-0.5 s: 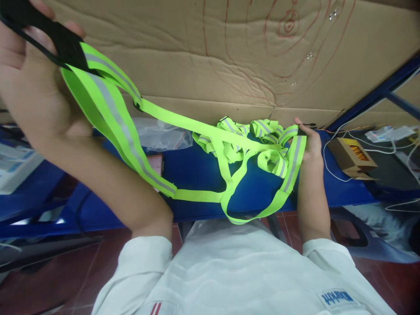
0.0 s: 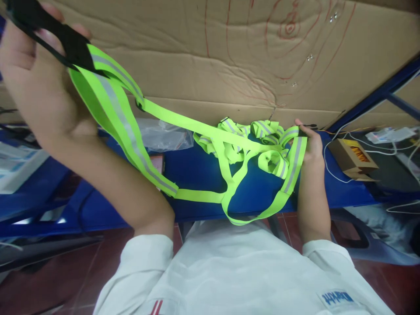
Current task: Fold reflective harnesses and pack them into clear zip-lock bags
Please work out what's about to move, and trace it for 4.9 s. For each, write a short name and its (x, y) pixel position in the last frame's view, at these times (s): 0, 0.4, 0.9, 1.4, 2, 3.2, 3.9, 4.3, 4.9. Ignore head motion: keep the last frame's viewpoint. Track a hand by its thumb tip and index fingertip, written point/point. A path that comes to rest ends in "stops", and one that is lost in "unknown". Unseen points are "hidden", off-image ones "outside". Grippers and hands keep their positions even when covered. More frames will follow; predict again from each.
neon green reflective harness: (213, 149) (215, 152) (233, 162) (237, 161) (236, 163) (228, 170) (233, 166) stops
left hand: (51, 47)/(65, 19) (67, 57)/(76, 30) (230, 113)/(230, 97) (241, 118)/(243, 111) (238, 117)/(241, 109) (231, 121)/(238, 109) (241, 123)/(243, 94) (244, 125)/(245, 99) (241, 123)/(238, 105)
right hand: (298, 127)/(293, 124) (302, 130)/(299, 125) (271, 112)/(271, 80) (250, 115)/(251, 85) (251, 112)/(251, 83) (239, 125)/(234, 94) (239, 133)/(235, 96) (239, 136)/(231, 97) (237, 145)/(228, 105)

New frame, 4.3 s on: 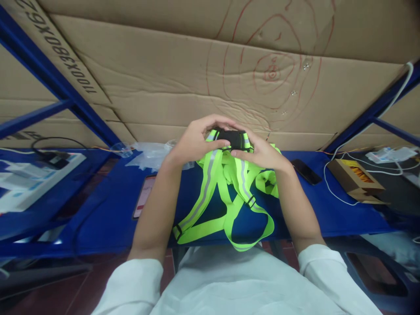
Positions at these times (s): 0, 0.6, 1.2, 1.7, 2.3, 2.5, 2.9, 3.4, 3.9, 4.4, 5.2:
neon green reflective harness: (226, 184) (227, 183) (225, 183) (226, 183) (229, 176) (227, 175) (229, 177) (237, 176) (240, 173) (236, 177) (231, 179)
left hand: (234, 146)/(235, 124) (231, 145)/(230, 129) (232, 144)/(229, 127) (231, 144)/(230, 125) (235, 133)/(229, 116) (231, 131)/(224, 106) (241, 146)/(239, 123) (248, 138)/(242, 141) (259, 151)/(256, 131) (258, 161)/(256, 148) (255, 164)/(256, 151)
right hand: (231, 156)/(225, 123) (229, 164)/(222, 129) (228, 158)/(223, 132) (227, 156)/(224, 134) (235, 133)/(226, 131) (229, 145)/(222, 130) (238, 133)/(236, 135) (247, 121)/(240, 129) (242, 119)/(246, 91) (250, 128)/(251, 133) (256, 123)/(253, 125)

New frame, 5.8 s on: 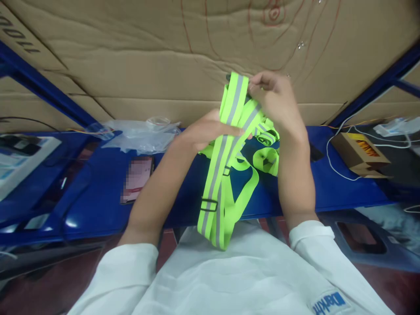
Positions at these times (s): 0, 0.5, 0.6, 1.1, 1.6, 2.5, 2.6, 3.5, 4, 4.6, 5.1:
neon green reflective harness: (224, 156) (217, 155) (218, 156) (225, 145) (226, 144) (219, 132) (222, 129) (216, 132) (230, 113) (259, 86) (298, 62)
left hand: (250, 134)/(251, 125) (235, 131)/(234, 123) (237, 131)/(236, 123) (242, 120)/(246, 121) (249, 142)/(246, 139) (242, 139)/(239, 134) (242, 143)/(240, 137) (229, 136)/(233, 120) (239, 135)/(242, 118) (255, 146)/(259, 128) (238, 127)/(239, 118)
right hand: (245, 83)/(248, 89) (210, 111)/(224, 113) (210, 112)/(228, 117) (238, 64)/(238, 91) (245, 69)/(239, 99) (220, 80)/(223, 86) (224, 76)/(227, 93) (228, 80)/(224, 103) (226, 79)/(241, 63) (256, 75)/(273, 10) (316, 39)/outside

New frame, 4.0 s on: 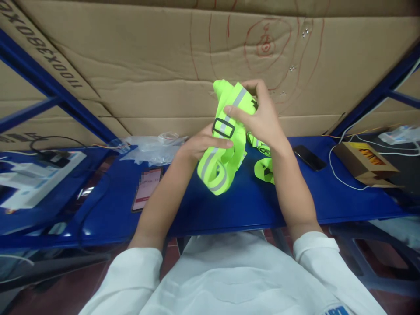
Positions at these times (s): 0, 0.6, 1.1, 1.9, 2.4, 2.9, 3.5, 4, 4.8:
neon green reflective harness: (228, 129) (251, 108) (283, 87) (312, 78) (249, 112) (237, 118) (239, 114) (227, 127) (227, 127)
left hand: (236, 148)/(240, 133) (251, 157)/(256, 141) (237, 141)/(239, 132) (221, 133)/(219, 124) (222, 120)/(228, 94) (250, 149)/(247, 134) (251, 147)/(254, 136) (232, 154)/(237, 144) (236, 146)/(240, 135)
right hand: (223, 104)/(237, 90) (247, 100)/(256, 57) (294, 72)/(324, 38) (330, 56)/(385, 11) (251, 96)/(255, 69) (234, 104)/(233, 72) (240, 92)/(242, 76) (231, 102)/(223, 114) (221, 125)/(221, 97)

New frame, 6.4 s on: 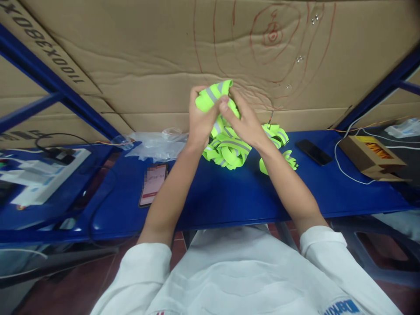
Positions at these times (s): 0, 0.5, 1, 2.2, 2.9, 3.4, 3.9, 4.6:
neon green reflective harness: (217, 103) (225, 104) (229, 105) (239, 104) (244, 99) (232, 104) (231, 102) (237, 101)
clear zip-lock bag: (161, 144) (161, 144) (169, 138) (196, 91) (213, 77) (185, 55) (181, 49) (206, 78)
left hand: (228, 97)/(210, 93) (204, 82)/(213, 99) (177, 118)/(173, 125) (225, 102)/(227, 80) (218, 92)/(216, 118) (203, 84)/(213, 74) (220, 93)/(209, 74) (228, 97)/(239, 93)
right hand: (221, 101)/(219, 86) (219, 110)/(227, 96) (224, 108)/(232, 96) (231, 110)/(234, 83) (239, 87)/(247, 83) (224, 98)/(234, 86) (240, 83)/(247, 103) (245, 85)/(240, 91)

